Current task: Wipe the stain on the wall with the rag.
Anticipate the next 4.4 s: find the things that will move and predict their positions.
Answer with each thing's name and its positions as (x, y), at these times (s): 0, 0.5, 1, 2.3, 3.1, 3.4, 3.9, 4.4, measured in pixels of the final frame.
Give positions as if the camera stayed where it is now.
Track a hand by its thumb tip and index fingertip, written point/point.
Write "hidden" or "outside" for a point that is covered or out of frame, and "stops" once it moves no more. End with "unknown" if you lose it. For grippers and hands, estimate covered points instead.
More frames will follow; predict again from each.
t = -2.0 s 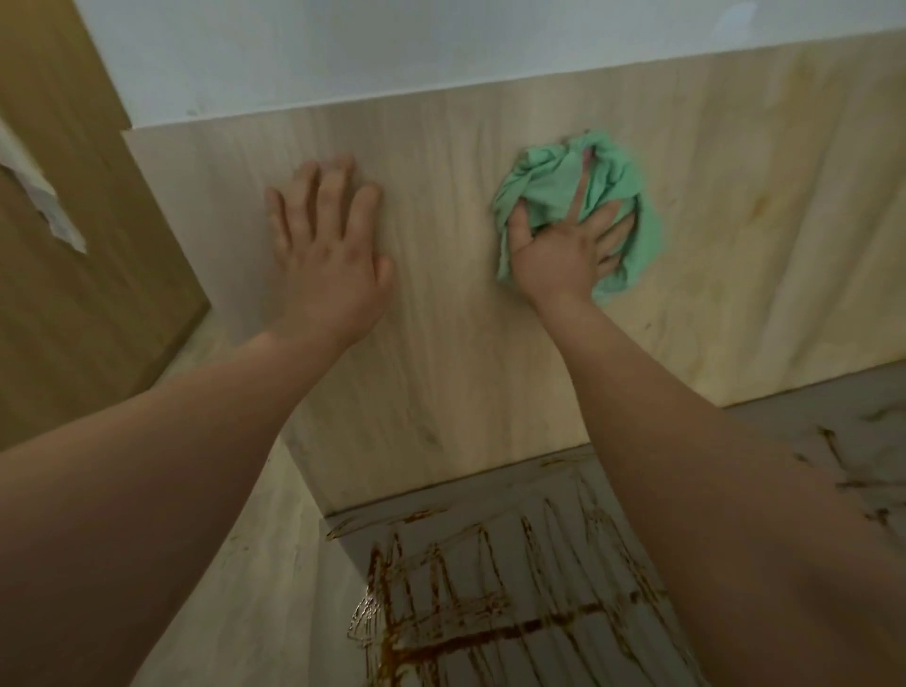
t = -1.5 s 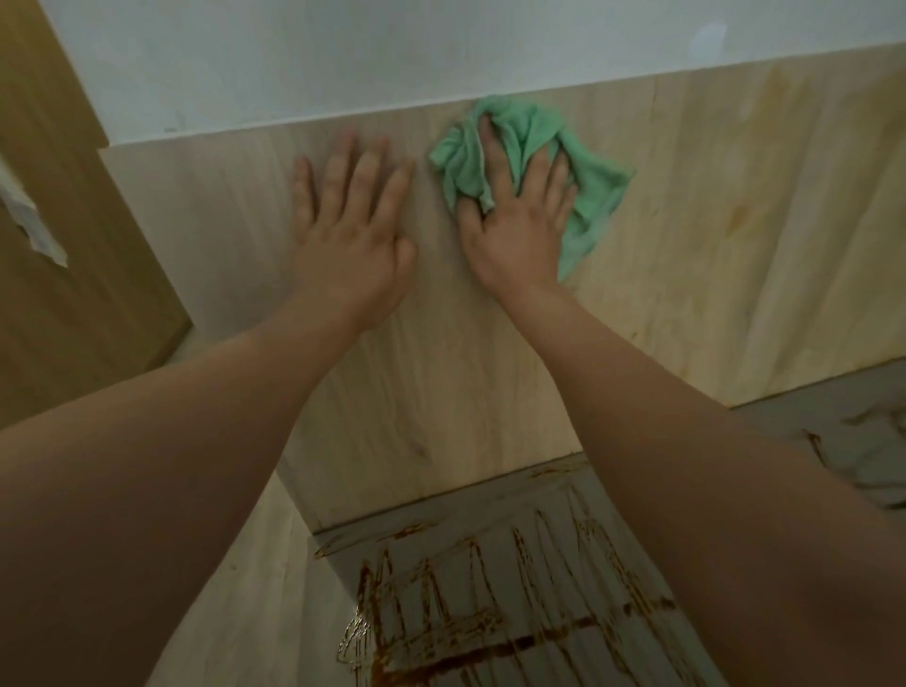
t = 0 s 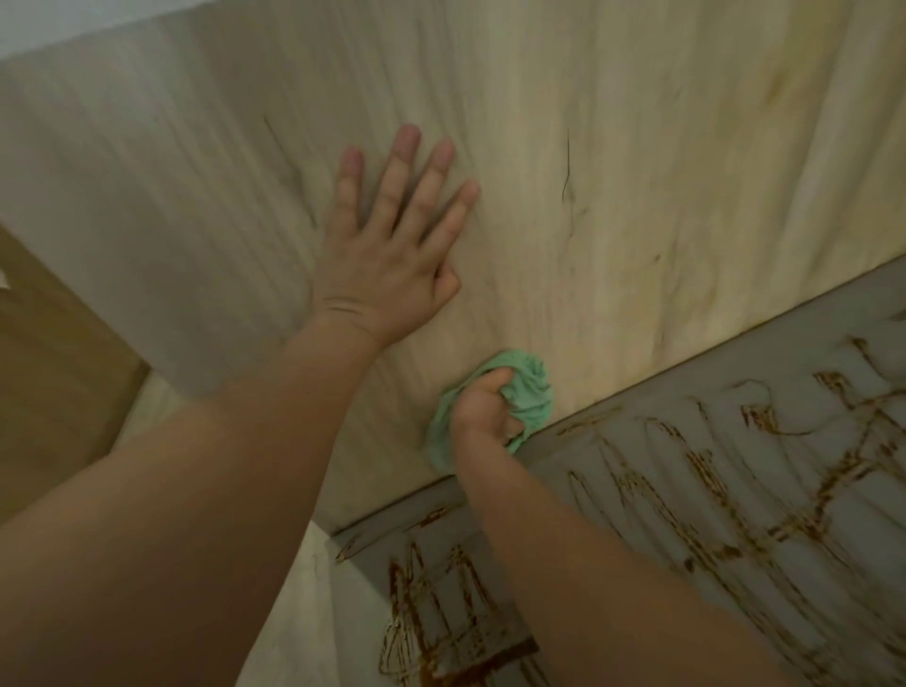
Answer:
green rag: (503, 397) (528, 388) (603, 233) outside (810, 14) (689, 206) (677, 221) (700, 228)
left hand: (446, 244)/(459, 169) (444, 240)/(457, 167) (437, 246)/(451, 174) (620, 148)/(610, 60) (625, 136)/(636, 51) (622, 138)/(631, 54) (625, 143)/(631, 57) (619, 145)/(625, 60)
right hand: (511, 371)/(498, 412) (539, 362)/(534, 415) (575, 209)/(591, 247) outside (738, 32)/outside (626, 227)/(693, 158) (626, 227)/(704, 196) (672, 216)/(730, 228)

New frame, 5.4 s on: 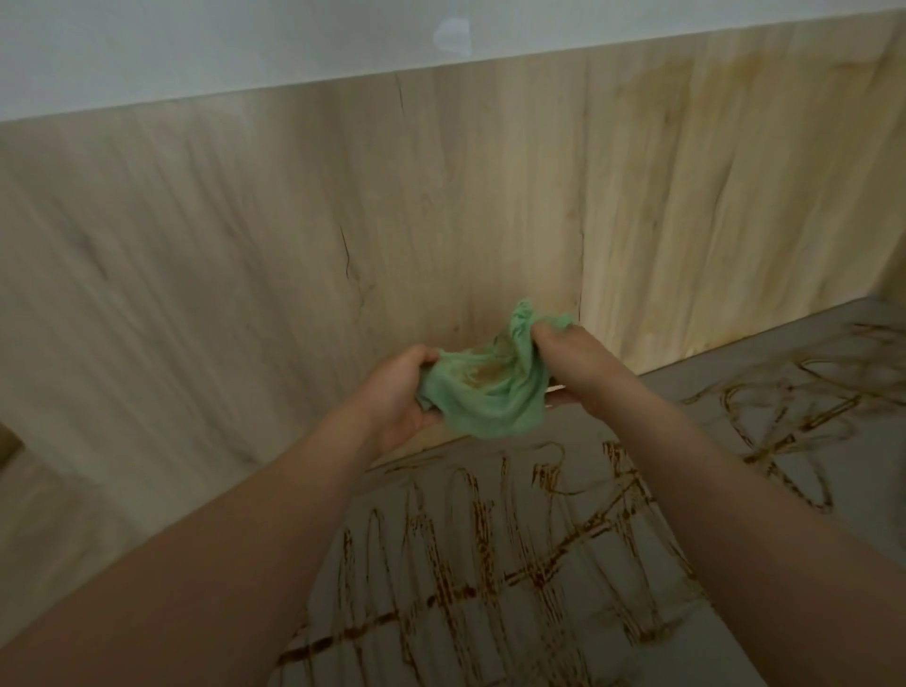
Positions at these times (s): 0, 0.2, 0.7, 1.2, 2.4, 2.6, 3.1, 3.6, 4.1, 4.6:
green rag: (493, 382) (463, 395) (480, 373) (460, 413) (486, 368) (539, 220) (441, 351) (423, 386) (450, 396) (438, 420)
left hand: (435, 352)/(463, 362) (454, 337)/(482, 362) (499, 392)/(498, 381) (425, 337)/(445, 350) (431, 324)/(421, 334) (405, 314)/(397, 311) (389, 301)/(413, 255) stops
right hand: (528, 327)/(508, 345) (465, 371)/(451, 375) (511, 264)/(475, 288) (461, 352)/(442, 365) (498, 339)/(476, 344) (525, 238)/(542, 202) (419, 378)/(418, 333) (396, 378)/(448, 374) (433, 397)/(465, 406) (446, 411)/(449, 414)

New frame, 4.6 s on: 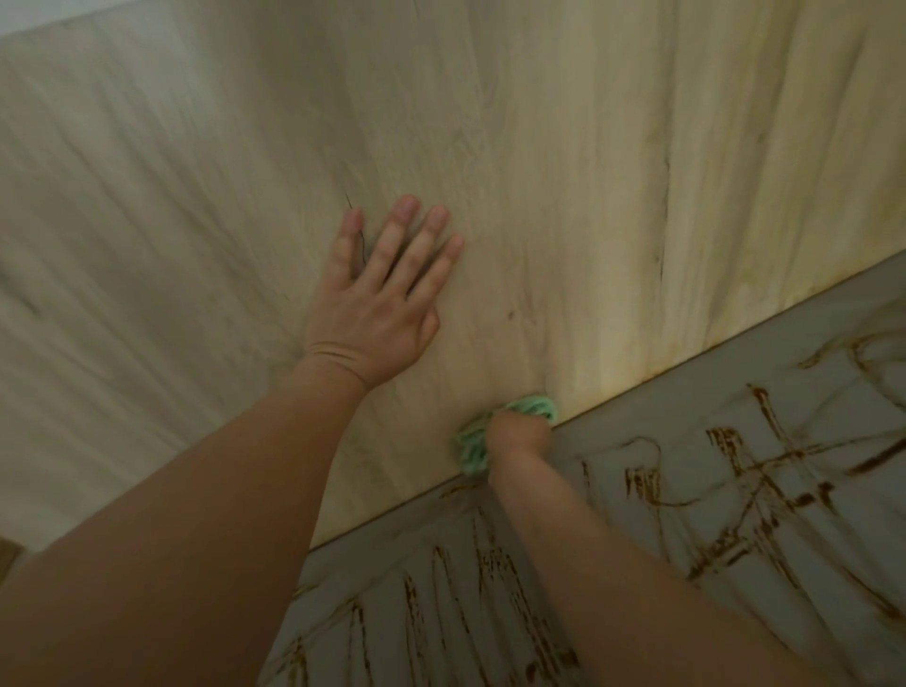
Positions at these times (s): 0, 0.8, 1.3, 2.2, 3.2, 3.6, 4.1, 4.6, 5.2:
green rag: (498, 428) (491, 442) (531, 426) (657, 293) (616, 367) (579, 338) (641, 327) (778, 279) (796, 302)
left hand: (429, 290)/(449, 226) (434, 291)/(451, 225) (432, 291)/(449, 227) (431, 291)/(451, 226) (427, 289)/(444, 223) (422, 286)/(436, 217) (478, 315)/(444, 247) (757, 241)/(759, 250) (695, 235)/(682, 252)
right hand: (507, 416)/(509, 417) (475, 446)/(467, 435) (504, 430)/(519, 428) (624, 326)/(671, 303) (584, 355)/(595, 366) (584, 329)/(578, 315) (661, 307)/(623, 302) (842, 233)/(771, 259) (827, 258)/(769, 268)

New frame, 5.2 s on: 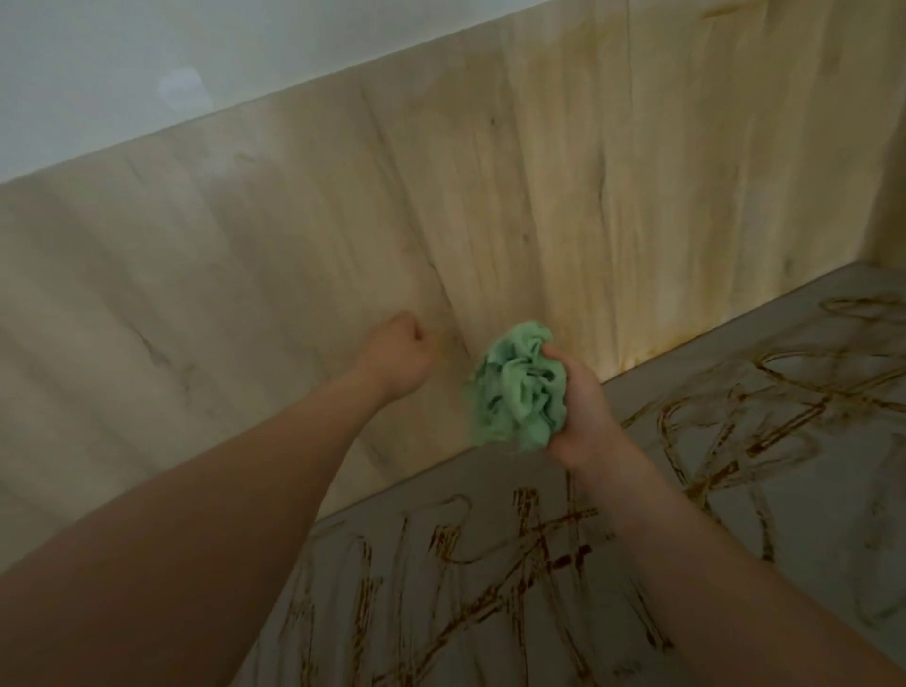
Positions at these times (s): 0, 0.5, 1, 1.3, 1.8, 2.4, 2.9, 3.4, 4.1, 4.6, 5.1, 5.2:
green rag: (518, 388) (511, 413) (465, 444) (517, 423) (515, 426) (480, 311) (551, 373) (537, 391) (484, 260) (460, 190) (498, 111) (514, 127)
left hand: (429, 333)/(423, 347) (372, 361)/(388, 307) (372, 354)/(384, 306) (373, 357)/(386, 307) (376, 315)/(388, 262) (383, 310)/(391, 257) (381, 313)/(389, 259) (379, 312)/(388, 259) (379, 331)/(387, 270) (343, 230)/(323, 155) (378, 227)/(359, 168) (418, 217)/(406, 157)
right hand: (539, 352)/(499, 358) (482, 411)/(471, 416) (485, 415)/(482, 417) (527, 394)/(533, 402) (533, 390)/(531, 394) (469, 322)/(495, 303) (543, 354)/(573, 373) (541, 366)/(551, 392) (424, 282)/(494, 256) (385, 225)/(454, 175) (442, 132)/(516, 80) (458, 141)/(536, 99)

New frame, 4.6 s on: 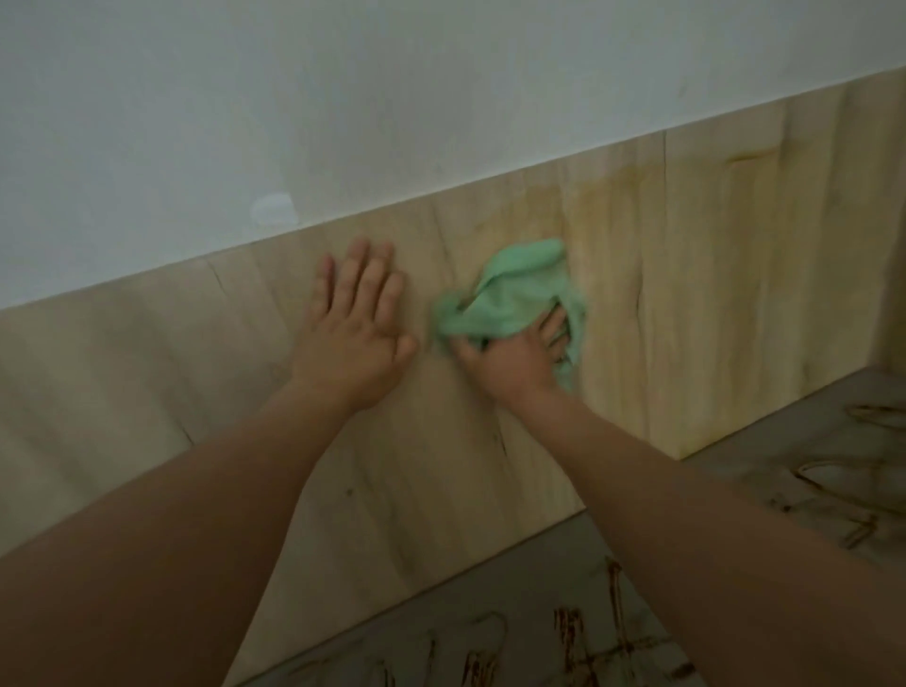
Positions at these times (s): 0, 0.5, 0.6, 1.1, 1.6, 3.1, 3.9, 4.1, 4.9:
green rag: (518, 297) (554, 229) (565, 242) (590, 196) (609, 261) (625, 306) (631, 369) (645, 399) (687, 416)
left hand: (412, 335)/(396, 265) (444, 333)/(428, 277) (483, 326)/(473, 269) (503, 322)/(500, 251) (506, 319)/(503, 252) (505, 317)/(501, 249) (508, 331)/(511, 267) (543, 381)/(562, 333) (534, 380)/(551, 336)
right hand: (447, 328)/(509, 282) (501, 245)/(570, 203) (514, 252)/(585, 219) (567, 209)/(594, 181) (607, 261)/(614, 244) (589, 301)/(614, 294) (600, 347)/(621, 360) (629, 387)/(645, 392) (679, 390)/(684, 407)

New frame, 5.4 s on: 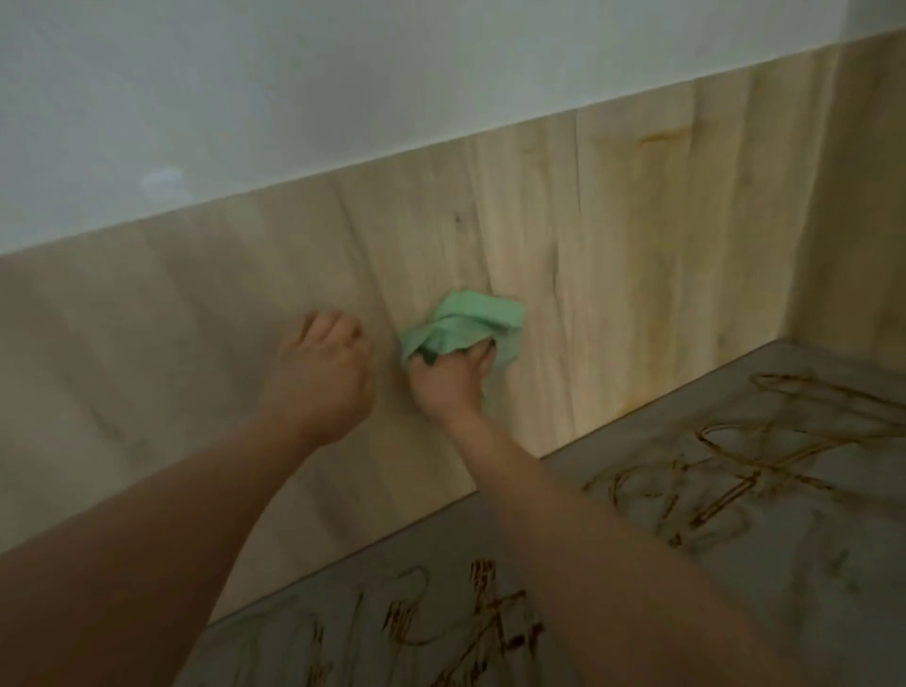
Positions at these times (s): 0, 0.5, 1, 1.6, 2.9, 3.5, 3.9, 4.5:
green rag: (464, 329) (450, 561) (405, 516) (397, 305) (594, 175) (604, 182) (647, 184) (534, 151)
left hand: (368, 373)/(349, 370) (344, 457)/(344, 405) (296, 447)/(299, 430) (350, 227)/(390, 239) (529, 86)/(536, 82) (535, 117)/(559, 71) (539, 111)/(562, 64) (489, 112)/(520, 71)
right hand: (412, 353)/(442, 343) (382, 511)/(389, 506) (396, 439)/(371, 446) (475, 201)/(418, 310) (597, 147)/(615, 166) (611, 166)/(624, 180) (647, 168)/(663, 181) (528, 156)/(544, 142)

